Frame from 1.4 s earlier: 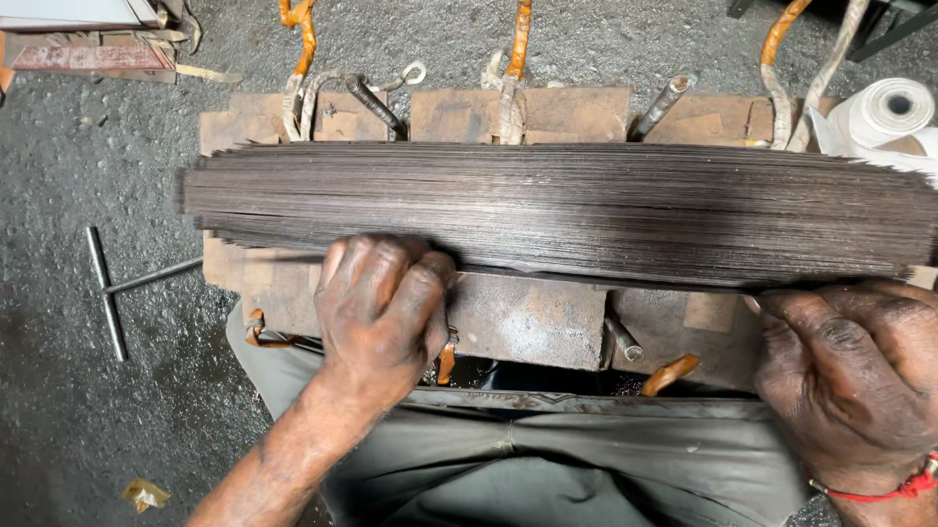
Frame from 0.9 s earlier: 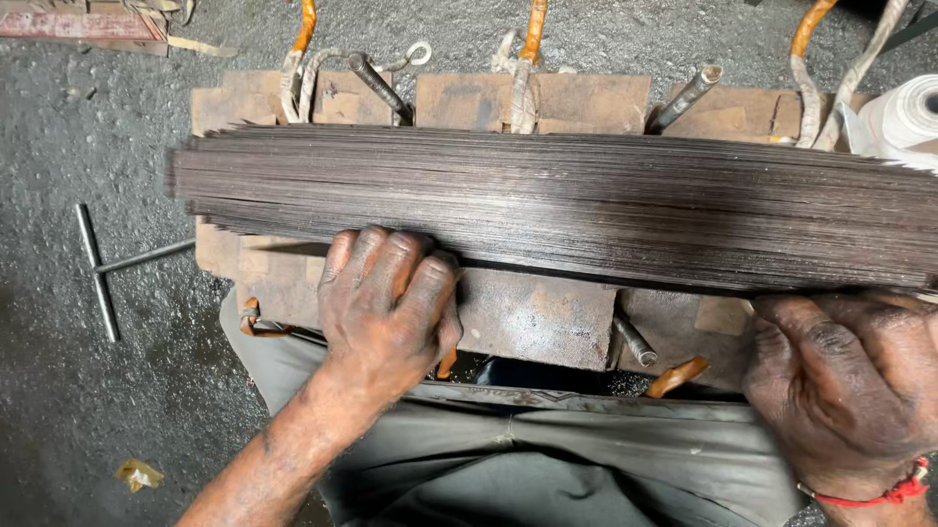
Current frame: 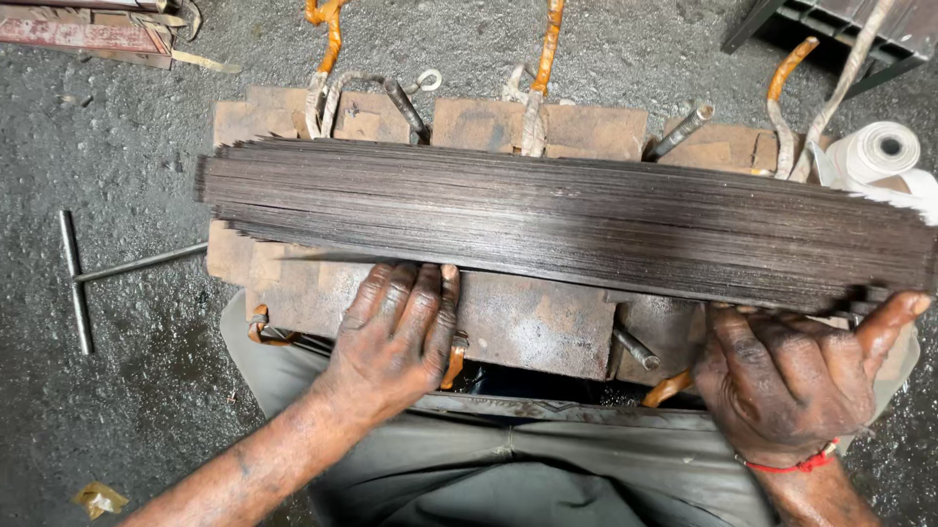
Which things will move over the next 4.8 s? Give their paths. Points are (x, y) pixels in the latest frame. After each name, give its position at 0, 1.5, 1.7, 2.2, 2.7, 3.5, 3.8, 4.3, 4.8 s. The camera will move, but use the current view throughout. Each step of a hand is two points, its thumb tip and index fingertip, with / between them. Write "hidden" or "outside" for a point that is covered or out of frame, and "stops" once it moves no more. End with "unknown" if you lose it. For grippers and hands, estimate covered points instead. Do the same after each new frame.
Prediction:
bundle of steel lamination strips: (550, 410) (550, 410) (593, 406) (599, 346) (605, 338) (588, 325) stops
thin steel lamination strip: hidden hidden hidden hidden hidden (592, 345) (477, 260) (332, 278) (325, 256)
left hand: (433, 328)/(448, 267) (510, 460)/(562, 410) (506, 443)/(568, 420) (539, 379)/(573, 341) (544, 377)/(570, 342) (438, 385)/(470, 352) (289, 251)/(277, 231) (322, 289)/(311, 271) (305, 256)/(205, 212)
right hand: (724, 337)/(716, 316) (600, 455)/(576, 432) (622, 446)/(623, 410) (613, 388)/(616, 329) (610, 388)/(626, 339) (756, 372)/(745, 343) (668, 303)/(674, 275) (349, 302)/(340, 271) (382, 267)/(377, 245)

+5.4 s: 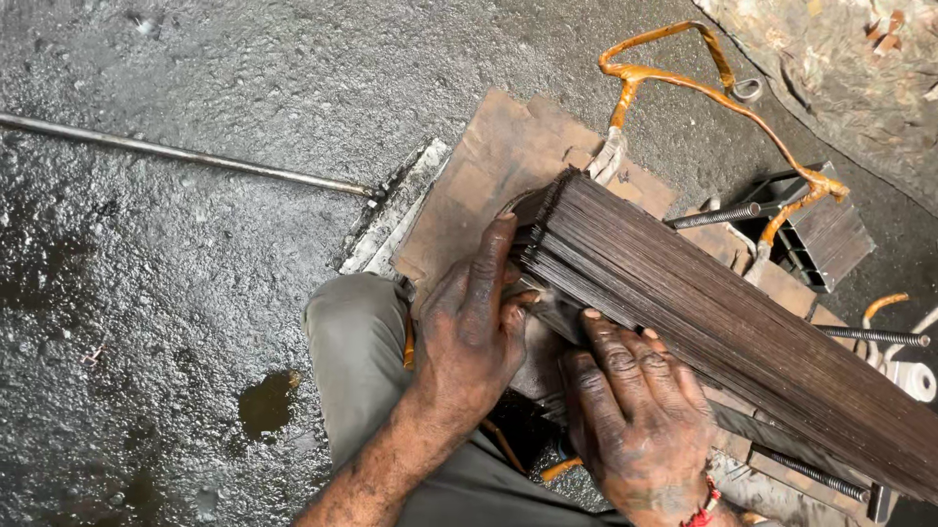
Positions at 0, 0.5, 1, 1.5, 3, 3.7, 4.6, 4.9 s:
thin steel lamination strip: (682, 398) (698, 403) (587, 308) (585, 309) (619, 353) (607, 340) (610, 329) (605, 322)
left hand: (511, 303)/(501, 213) (520, 284)/(491, 198) (521, 315)/(462, 243) (526, 332)/(438, 260) (535, 348)/(524, 319) (554, 356)/(526, 325) (562, 355)/(536, 338) (559, 350)/(538, 325)
right hand: (577, 380)/(577, 352) (572, 371)/(567, 347) (602, 335)/(609, 304) (587, 333)/(598, 310) (655, 400)/(655, 391) (659, 385)/(657, 364) (655, 365)/(653, 348) (643, 358)/(645, 337)

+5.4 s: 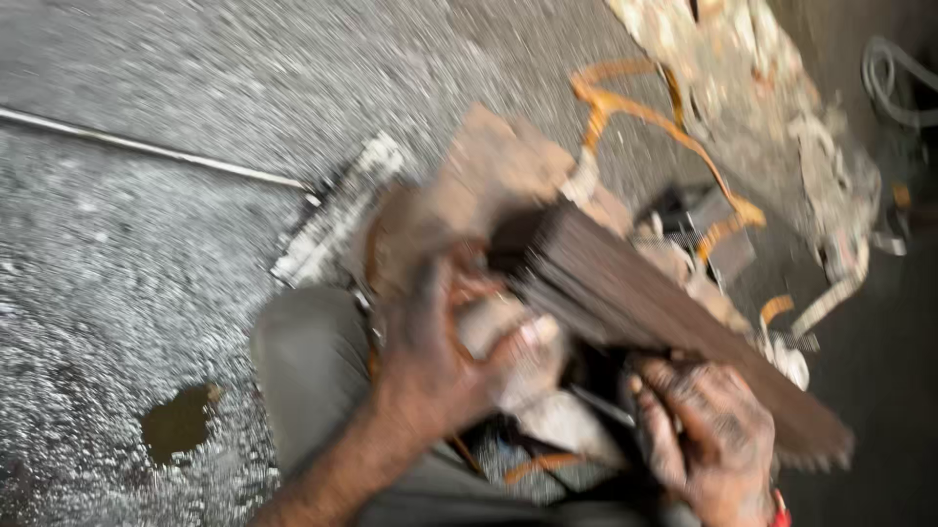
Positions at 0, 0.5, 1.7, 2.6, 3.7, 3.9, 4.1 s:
thin steel lamination strip: (608, 359) (621, 374) (603, 374) (694, 413) (683, 420) (679, 418) (664, 408)
steel knife: hidden (815, 481) hidden hidden (705, 457) (686, 458) (673, 456)
left hand: (537, 333)/(490, 243) (494, 295)/(464, 254) (484, 331)/(431, 287) (635, 415)/(660, 390) (610, 423)/(654, 389) (610, 424)/(650, 390) (606, 421)/(640, 392)
right hand: (642, 395)/(647, 367) (683, 420)/(704, 416) (676, 417)/(698, 419) (733, 462)/(745, 456) (724, 517)/(709, 481) (703, 524)/(686, 488) outside/(686, 501)

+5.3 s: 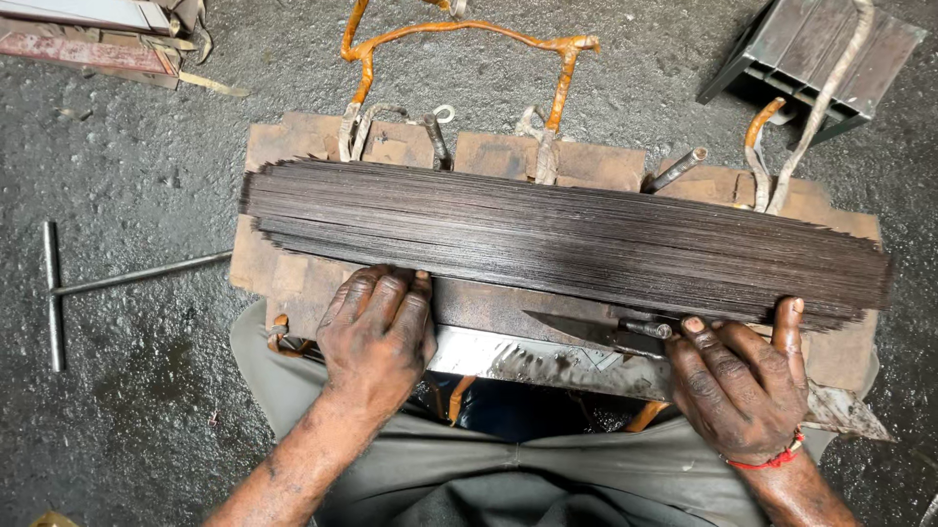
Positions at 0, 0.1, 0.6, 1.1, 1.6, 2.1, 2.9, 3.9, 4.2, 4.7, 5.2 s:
steel knife: (613, 337) (613, 337) (618, 332) (844, 311) (822, 316) stops
thin steel lamination strip: hidden hidden hidden hidden hidden (565, 377) (597, 301) (565, 296) (544, 305) (538, 301) (573, 296)
left hand: (419, 314)/(423, 276) (420, 312)/(425, 274) (440, 318)/(446, 281) (483, 400)/(507, 336) (462, 380)/(483, 334) (467, 375)/(485, 336) (424, 298)/(418, 254) (658, 390)/(686, 356) (657, 405)/(679, 370) (645, 395)/(678, 365) (719, 359)/(760, 315)
right hand: (673, 353)/(676, 335) (677, 354)/(674, 335) (697, 348)/(686, 330) (834, 335)/(872, 310) (616, 401)/(608, 366) (613, 402)/(611, 371) (809, 349)/(814, 332) (717, 340)/(759, 329) (722, 338)/(760, 330) (723, 331)/(752, 324) (718, 346)/(763, 332)

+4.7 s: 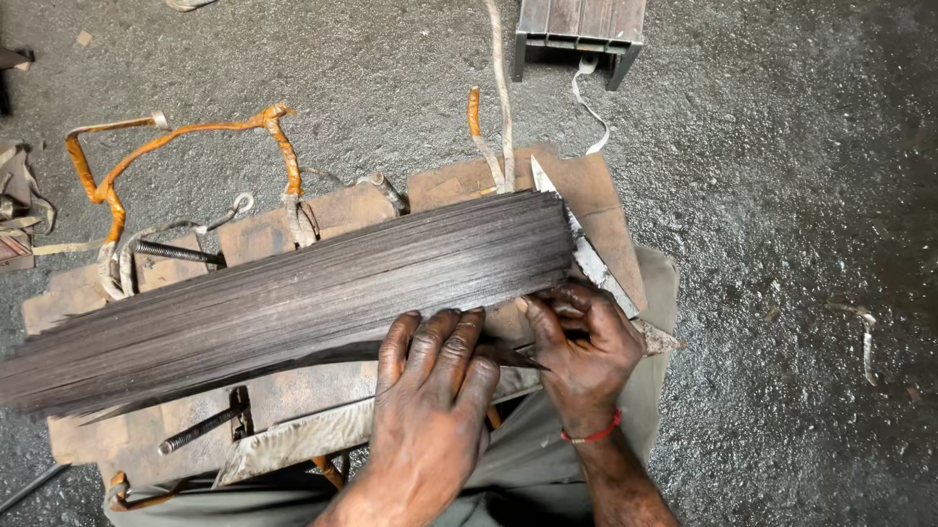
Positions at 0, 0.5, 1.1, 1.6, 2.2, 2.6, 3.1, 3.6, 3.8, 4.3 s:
thin steel lamination strip: (337, 356) (348, 344) (354, 347) (388, 338) (401, 331) (400, 338) (407, 335) (406, 332) (404, 329) (399, 326)
left hand: (471, 397)/(485, 358) (492, 345)/(504, 293) (521, 355)/(523, 321) (352, 373)/(345, 341) (289, 382)/(280, 361) (289, 392)/(273, 375) (290, 382)/(279, 378) (302, 375)/(284, 372) (300, 365)/(279, 374) (294, 396)/(283, 366)
right hand: (531, 303)/(554, 286) (535, 317)/(563, 289) (545, 311)/(563, 290) (545, 317)/(542, 311) (543, 304)/(549, 297) (541, 309)/(537, 303) (548, 310)/(540, 307) (540, 311)/(537, 304) (545, 302)/(540, 299) (546, 308)/(529, 311)

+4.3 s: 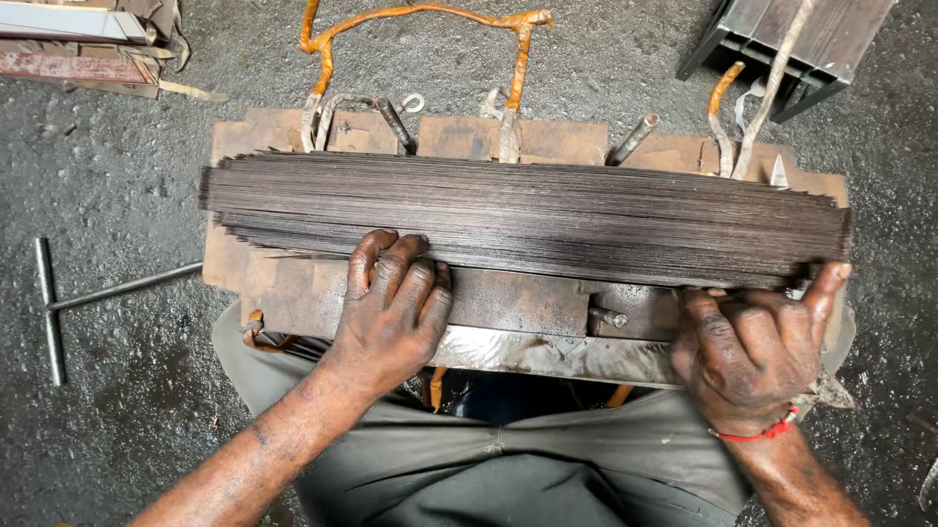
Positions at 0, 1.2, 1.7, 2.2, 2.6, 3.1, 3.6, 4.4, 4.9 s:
thin steel lamination strip: hidden hidden hidden hidden (529, 363) (437, 271) (379, 278) (343, 290) (350, 308)
left hand: (438, 303)/(441, 272) (423, 292)/(432, 258) (450, 337)/(471, 291) (482, 368)/(515, 318) (442, 375)/(466, 343) (271, 263)/(256, 246) (270, 281)/(265, 270) (312, 270)/(227, 223) (329, 255)/(239, 204)
right hand: (705, 312)/(690, 308) (693, 293)/(700, 301) (649, 350)/(652, 333) (591, 374)/(575, 336) (611, 399)/(596, 370) (602, 288)/(602, 265) (426, 294)/(427, 261) (401, 323)/(367, 277) (387, 318)/(366, 294)

